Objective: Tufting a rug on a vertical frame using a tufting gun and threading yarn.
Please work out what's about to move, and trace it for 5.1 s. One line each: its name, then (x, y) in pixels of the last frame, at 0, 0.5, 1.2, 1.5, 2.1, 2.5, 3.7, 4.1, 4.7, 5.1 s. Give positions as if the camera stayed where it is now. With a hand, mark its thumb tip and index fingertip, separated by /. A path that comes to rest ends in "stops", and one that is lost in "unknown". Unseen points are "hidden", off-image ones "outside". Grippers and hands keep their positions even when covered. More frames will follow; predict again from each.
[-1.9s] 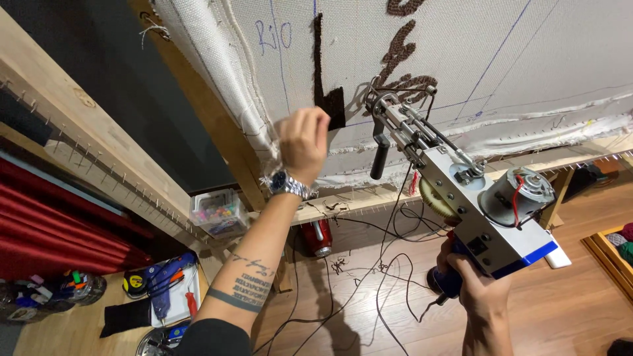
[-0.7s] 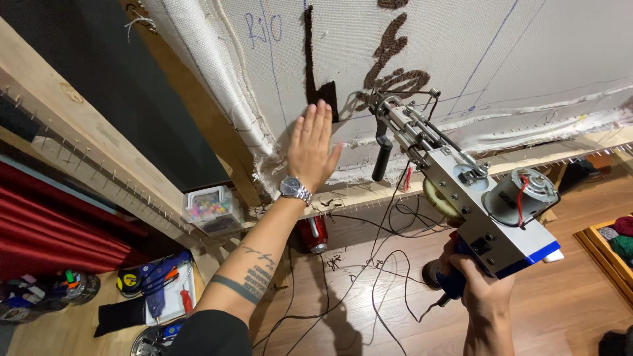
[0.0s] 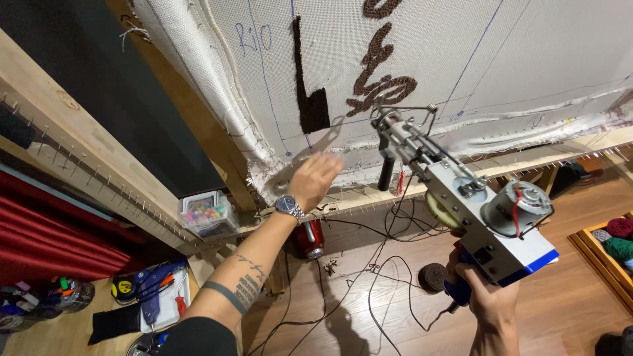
silver and blue tufting gun: (471, 211) (400, 215) (294, 217) (301, 217) (333, 213) (380, 261) (393, 355) (391, 344) (404, 339) (396, 326)
left hand: (323, 172)/(347, 160) (337, 205)/(330, 222) (247, 247)/(251, 250) (245, 233)/(250, 256) (284, 241)/(280, 267) (322, 278)/(316, 299) outside/(332, 354) outside/(329, 344) outside/(334, 349) (327, 344)/(331, 344)
right hand: (457, 263)/(458, 241) (409, 264)/(428, 235) (326, 131)/(340, 85) (325, 149)/(331, 113) (375, 244)/(378, 226) (404, 292)/(412, 301) outside outside outside outside/(429, 345)

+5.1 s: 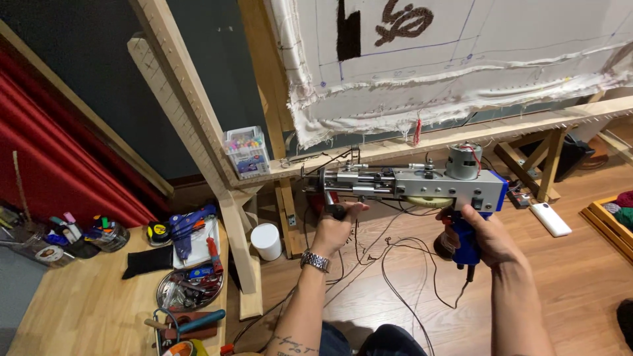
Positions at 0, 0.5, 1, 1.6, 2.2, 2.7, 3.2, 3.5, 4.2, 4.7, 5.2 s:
silver and blue tufting gun: (423, 185) (430, 187) (443, 184) (458, 193) (426, 196) (409, 161) (457, 109) (499, 90) (496, 76) (483, 83) (480, 96)
left hand: (363, 206)/(366, 208) (365, 208)/(371, 206) (343, 196)/(341, 181) (317, 192)/(334, 210) (375, 204)/(368, 212) (351, 177)/(354, 194) (406, 121)/(392, 134) (437, 103)/(408, 102) (443, 75)/(431, 91) (417, 101)/(415, 96) (419, 98)/(426, 91)
right hand: (463, 212)/(452, 208) (473, 208)/(445, 222) (479, 213)/(460, 220) (492, 229)/(466, 223) (462, 225)/(459, 214) (432, 178)/(432, 169) (477, 126)/(480, 124) (516, 107)/(510, 112) (522, 105)/(507, 108) (495, 105)/(501, 117) (497, 126)/(493, 124)

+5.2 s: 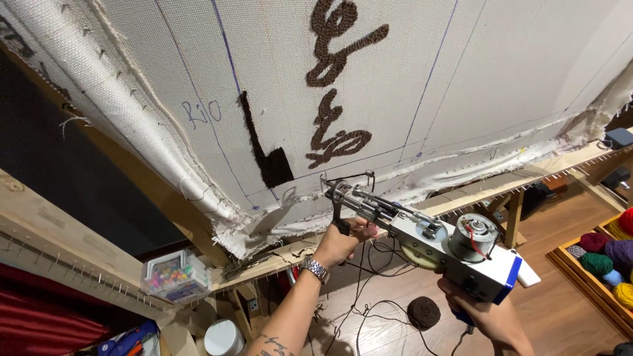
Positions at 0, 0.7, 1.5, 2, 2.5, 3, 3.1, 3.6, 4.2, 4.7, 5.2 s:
silver and blue tufting gun: (429, 242) (429, 233) (431, 236) (416, 240) (370, 233) (321, 249) (307, 246) (286, 258) (315, 246) (359, 293) (375, 306)
left hand: (362, 237)/(369, 226) (372, 214)/(370, 209) (371, 218)/(370, 213) (339, 234)/(349, 220) (310, 239)/(314, 242) (264, 274)/(267, 296) (252, 272)/(253, 295) (243, 298)/(245, 317) (288, 300)/(302, 337) outside outside
right hand: (450, 292)/(446, 278) (431, 281)/(433, 272) (433, 285)/(431, 271) (427, 288)/(422, 279) (402, 269)/(399, 265) (387, 236)/(339, 231) (370, 205)/(336, 202) (318, 193)/(320, 167) (380, 213)/(365, 218) (397, 315)/(381, 273) (406, 329)/(417, 296)

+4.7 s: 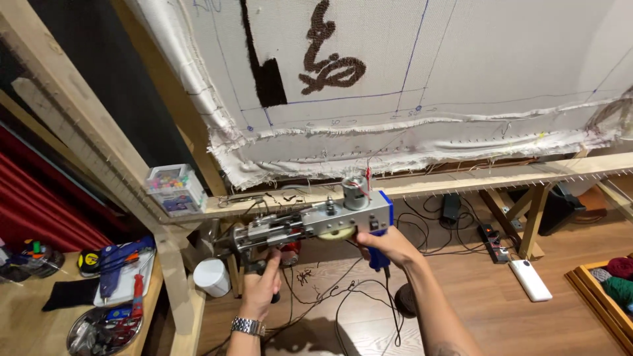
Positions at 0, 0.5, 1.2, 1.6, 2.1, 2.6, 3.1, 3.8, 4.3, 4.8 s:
silver and blue tufting gun: (328, 219) (343, 238) (340, 243) (342, 240) (346, 245) (347, 249) (350, 250) (348, 245) (359, 251) (360, 251)
left hand: (276, 276)/(275, 308) (278, 291)/(271, 319) (289, 268)/(285, 291) (292, 263)/(293, 289) (291, 273)/(296, 289) (290, 273)/(294, 283) (292, 275)/(291, 294) (296, 275)/(302, 286) (306, 271)/(313, 271) (303, 275)/(307, 286)
right hand: (352, 229)/(354, 207) (362, 252)/(389, 243) (374, 263)/(377, 272) (377, 260)/(374, 269) (381, 267)/(380, 271) (384, 273)/(382, 276) (387, 274)/(383, 280) (385, 269)/(401, 275) (398, 277)/(396, 278) (398, 276)/(396, 285)

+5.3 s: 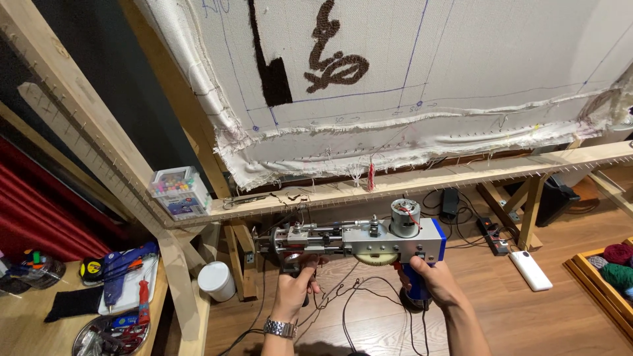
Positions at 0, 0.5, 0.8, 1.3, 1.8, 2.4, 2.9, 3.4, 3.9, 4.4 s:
silver and blue tufting gun: (371, 238) (374, 239) (373, 239) (379, 222) (394, 199) (363, 188) (341, 194) (344, 198) (356, 192) (372, 190)
left hand: (313, 269)/(317, 283) (316, 268)/(321, 282) (316, 268)/(320, 282) (331, 252)/(330, 267) (341, 214)/(339, 231) (311, 193)/(313, 188) (287, 199)/(288, 198) (291, 207)/(296, 202) (323, 189)/(329, 195) (347, 188)/(349, 193)
right hand: (410, 260)/(406, 269) (413, 259)/(401, 267) (413, 260)/(405, 267) (418, 236)/(413, 242) (431, 222)/(432, 237) (386, 226)/(384, 229) (367, 227)/(368, 240) (370, 238)/(375, 237) (368, 231)/(378, 237) (377, 222)/(389, 233)

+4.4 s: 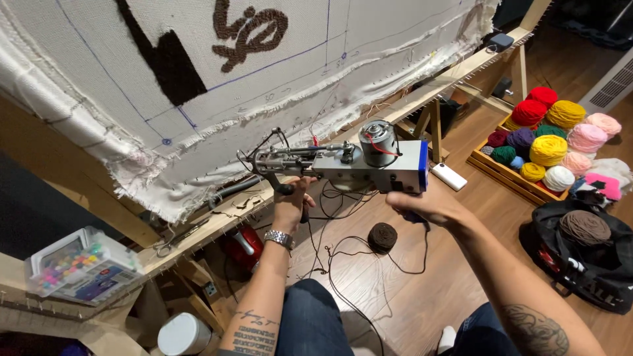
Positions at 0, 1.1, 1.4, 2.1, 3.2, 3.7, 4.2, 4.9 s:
silver and blue tufting gun: (346, 166) (378, 149) (367, 148) (327, 139) (313, 137) (282, 150) (275, 150) (271, 143)
left hand: (311, 174)/(313, 178) (314, 184)/(325, 179) (313, 176)/(312, 169) (274, 148)/(263, 154) (257, 144)/(253, 157) (192, 138)/(181, 135) (178, 132)/(168, 119) (168, 120)/(160, 108)
right hand: (377, 201)/(391, 206) (404, 183)/(397, 184) (397, 192)/(386, 187) (344, 199)/(351, 204) (327, 199)/(327, 201) (295, 214)/(300, 196) (290, 218)/(282, 205) (283, 215)/(277, 201)

